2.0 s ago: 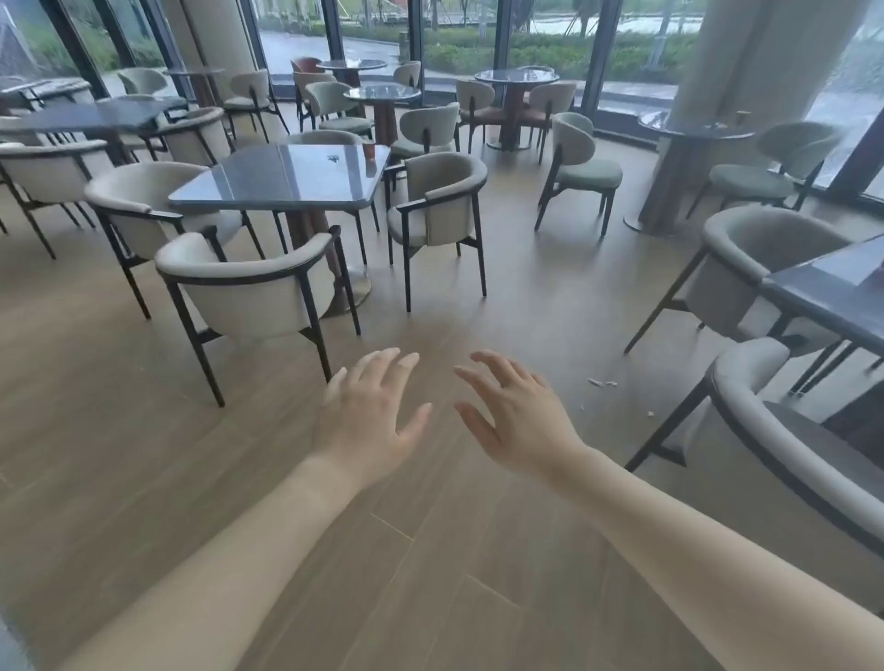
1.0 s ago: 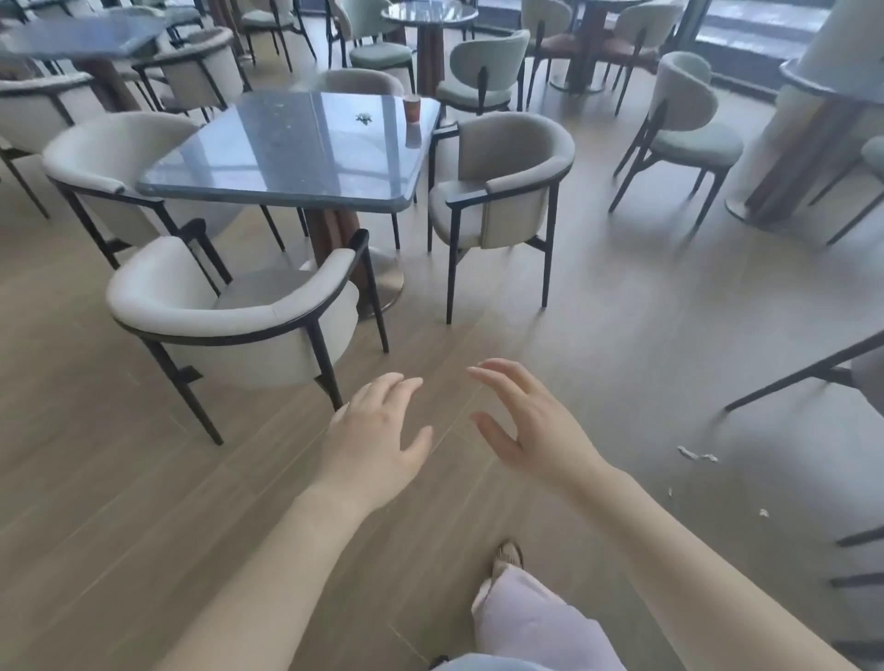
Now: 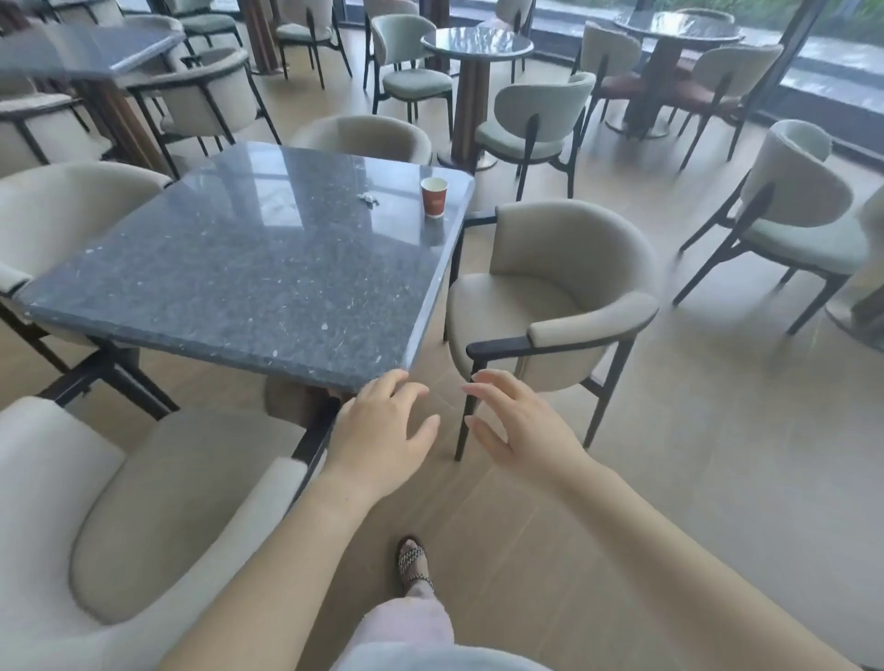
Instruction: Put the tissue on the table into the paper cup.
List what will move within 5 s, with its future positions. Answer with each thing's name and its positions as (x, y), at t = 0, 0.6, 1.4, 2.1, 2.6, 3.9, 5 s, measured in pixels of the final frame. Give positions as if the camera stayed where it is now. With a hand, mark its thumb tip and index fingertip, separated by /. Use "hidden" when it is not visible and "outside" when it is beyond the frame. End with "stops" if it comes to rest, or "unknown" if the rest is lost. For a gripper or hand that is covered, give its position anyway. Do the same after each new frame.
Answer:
red paper cup: (434, 196) (434, 196) (434, 196) (420, 187) (407, 180) (478, 178) outside
left hand: (433, 414)/(425, 388) (441, 240)/(438, 228) (442, 186)/(436, 180) (401, 188)/(396, 183) (374, 200)/(373, 191) (474, 172)/(473, 167) outside
right hand: (471, 419)/(464, 388) (457, 248)/(454, 232) (450, 180)/(442, 173) (424, 190)/(420, 192) (415, 186)/(413, 181) (492, 179)/(487, 181) outside

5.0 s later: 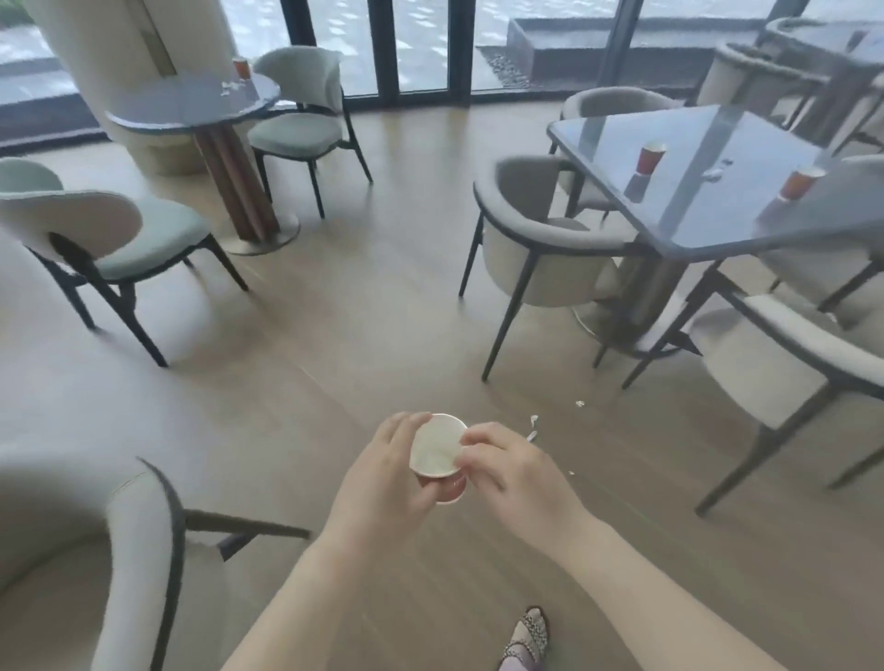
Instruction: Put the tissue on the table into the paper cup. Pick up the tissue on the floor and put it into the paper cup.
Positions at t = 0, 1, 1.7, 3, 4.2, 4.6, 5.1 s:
red paper cup: (439, 455) (675, 302) (686, 278) (558, 433) (563, 435) stops
left hand: (460, 478)/(434, 415) (682, 319)/(672, 277) (692, 291)/(678, 262) (551, 439)/(558, 436) (544, 439)/(544, 431) (540, 440)/(542, 435) (534, 435)/(535, 432)
right hand: (472, 466)/(459, 465) (691, 318)/(688, 319) (706, 287)/(703, 287) (572, 439)/(573, 438) (572, 437)/(565, 437) (568, 441)/(566, 438) (571, 424)/(571, 423)

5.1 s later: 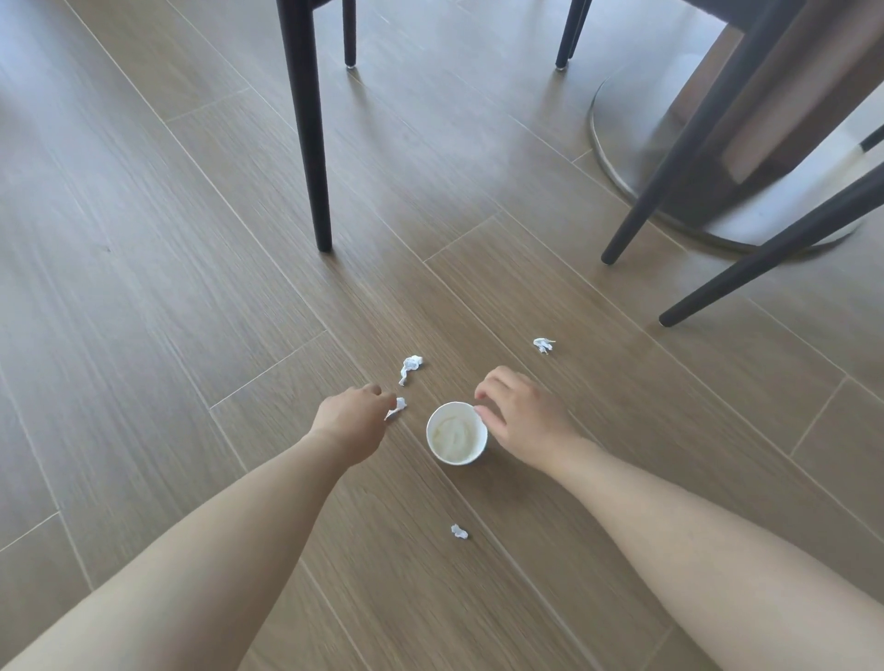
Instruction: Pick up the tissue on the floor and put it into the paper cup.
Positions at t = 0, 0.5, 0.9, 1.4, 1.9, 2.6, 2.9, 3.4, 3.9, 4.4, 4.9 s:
red paper cup: (456, 433) (456, 433) (456, 433) (456, 433) (456, 433) (460, 388) (459, 391) (444, 398) (439, 401) (433, 403) (431, 405)
twisted white tissue scrap: (396, 407) (400, 410) (415, 375) (419, 400) (433, 453) hidden hidden hidden hidden hidden hidden
crumpled white tissue with a tail: (410, 367) (410, 367) (415, 362) (432, 377) (459, 421) hidden hidden hidden hidden hidden hidden
small crumpled white tissue: (543, 344) (543, 344) (543, 344) (543, 344) (543, 344) (543, 344) (537, 351) (477, 367) hidden hidden hidden
tiny white tissue wad: (459, 531) (459, 531) (459, 531) (459, 531) (459, 531) (459, 531) (459, 531) (459, 531) (459, 531) (463, 467) (468, 400)
left hand: (377, 412)/(390, 400) (390, 410)/(396, 400) (398, 372)/(410, 348) (430, 375)/(427, 379) (463, 430)/(463, 410) (439, 378)/(440, 362) (433, 394)/(439, 377) (415, 396)/(421, 385) (410, 404)/(423, 377) (410, 417)/(424, 414) (410, 419)/(419, 414)
right hand: (478, 404)/(481, 400) (494, 421)/(494, 382) (502, 438)/(486, 388) (499, 439)/(485, 385) (501, 431)/(490, 390) (530, 377)/(526, 345) (545, 379)/(527, 360) (472, 365)/(464, 362) (476, 461)/(472, 456) (457, 532)/(443, 525) (471, 393)/(468, 392)

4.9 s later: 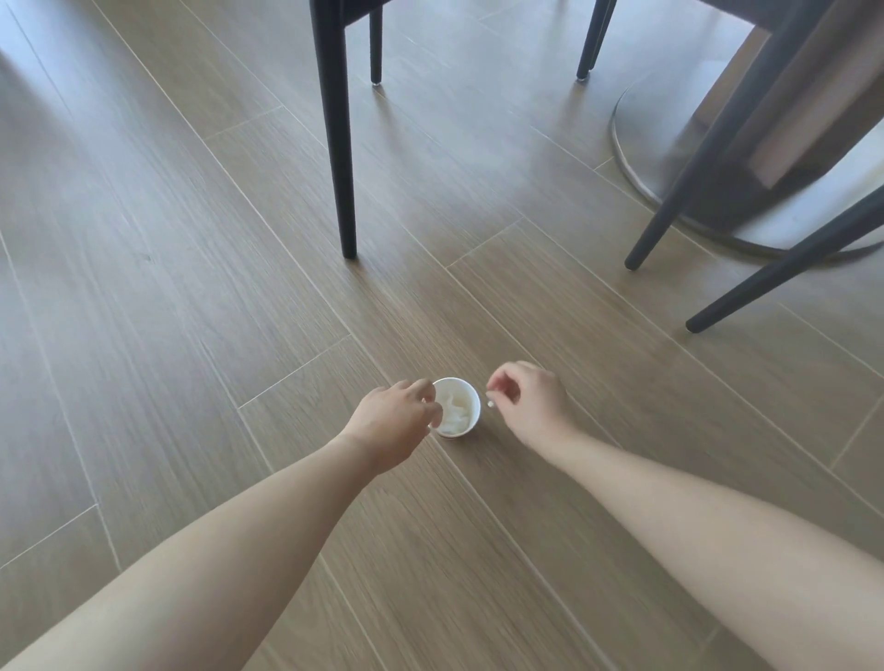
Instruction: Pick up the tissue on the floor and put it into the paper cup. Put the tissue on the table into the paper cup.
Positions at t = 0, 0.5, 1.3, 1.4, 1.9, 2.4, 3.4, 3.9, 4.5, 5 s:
red paper cup: (453, 407) (440, 404) hidden hidden hidden hidden hidden hidden hidden outside
right hand: (494, 396)/(491, 394) (476, 411)/(455, 399) unknown

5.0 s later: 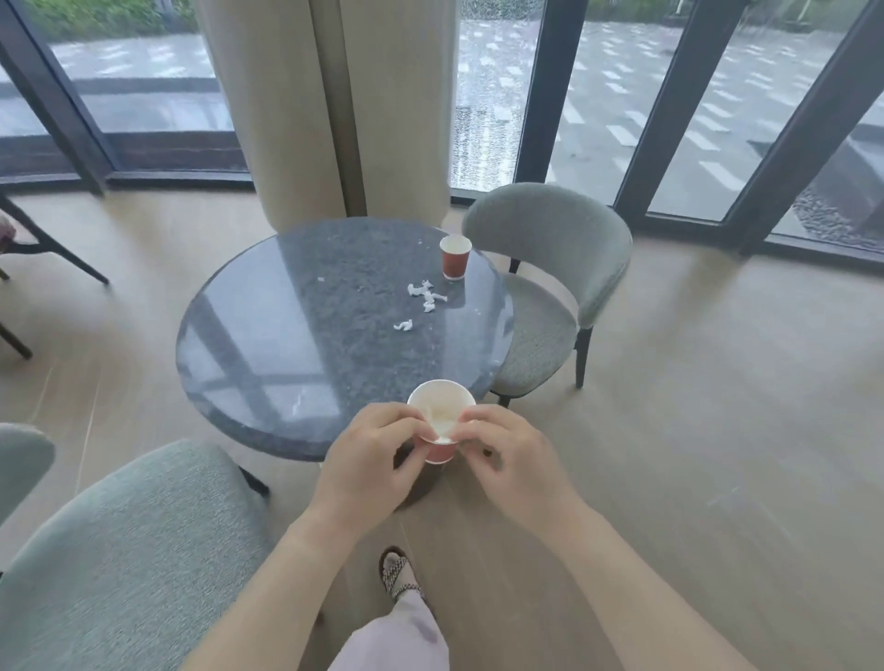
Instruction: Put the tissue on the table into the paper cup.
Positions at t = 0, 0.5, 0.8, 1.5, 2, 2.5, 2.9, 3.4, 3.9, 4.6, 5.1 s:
red paper cup: (441, 419) (380, 316) (378, 308) (383, 310) (400, 289) (403, 287) (403, 287) (403, 289) (391, 279) (388, 279) (391, 270)
small white tissue scrap: (403, 325) (403, 325) (403, 325) (403, 330) (428, 306) (435, 311) (403, 285) hidden hidden hidden hidden
long twisted white tissue: (431, 300) (431, 300) (431, 300) (431, 300) (426, 298) (436, 309) (405, 282) hidden hidden hidden hidden
white tissue scraps: (417, 289) (417, 289) (417, 289) (417, 289) (417, 289) (417, 289) (417, 289) (417, 291) (417, 303) (389, 281) hidden
left hand: (427, 452)/(433, 443) (374, 333)/(376, 329) (376, 326)/(378, 323) (390, 326)/(387, 324) (406, 304)/(404, 300) (399, 312)/(391, 301) (405, 306)/(397, 294) (414, 300)/(387, 275) (405, 287)/(374, 269) (403, 290)/(367, 267) (397, 278)/(386, 266)
right hand: (467, 444)/(453, 437) (431, 324)/(421, 319) (420, 311)/(409, 304) (420, 328)/(408, 335) (429, 292)/(416, 294) (435, 305)/(430, 310) (407, 282)/(394, 276) (422, 280)/(411, 273) (419, 288)/(405, 283) (398, 261)/(393, 260) (428, 255)/(417, 254)

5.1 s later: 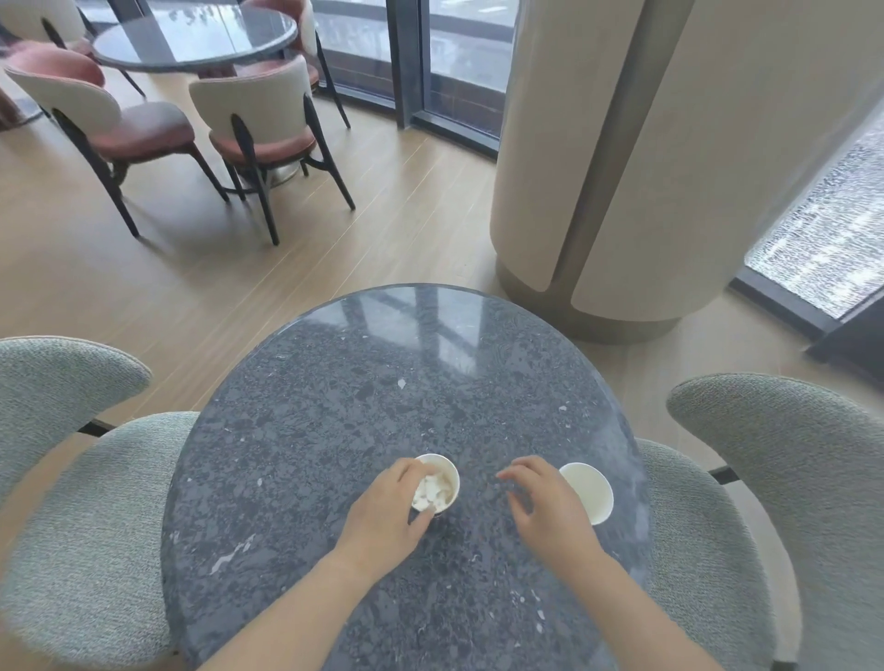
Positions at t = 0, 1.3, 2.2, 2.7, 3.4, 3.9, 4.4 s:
red paper cup: (434, 484) (446, 553) outside hidden hidden hidden hidden
red paper cup: (584, 494) (510, 557) outside hidden hidden hidden hidden
left hand: (433, 504)/(435, 470) (437, 563)/(455, 562) outside unknown
right hand: (512, 492)/(498, 479) (503, 597)/(496, 591) unknown

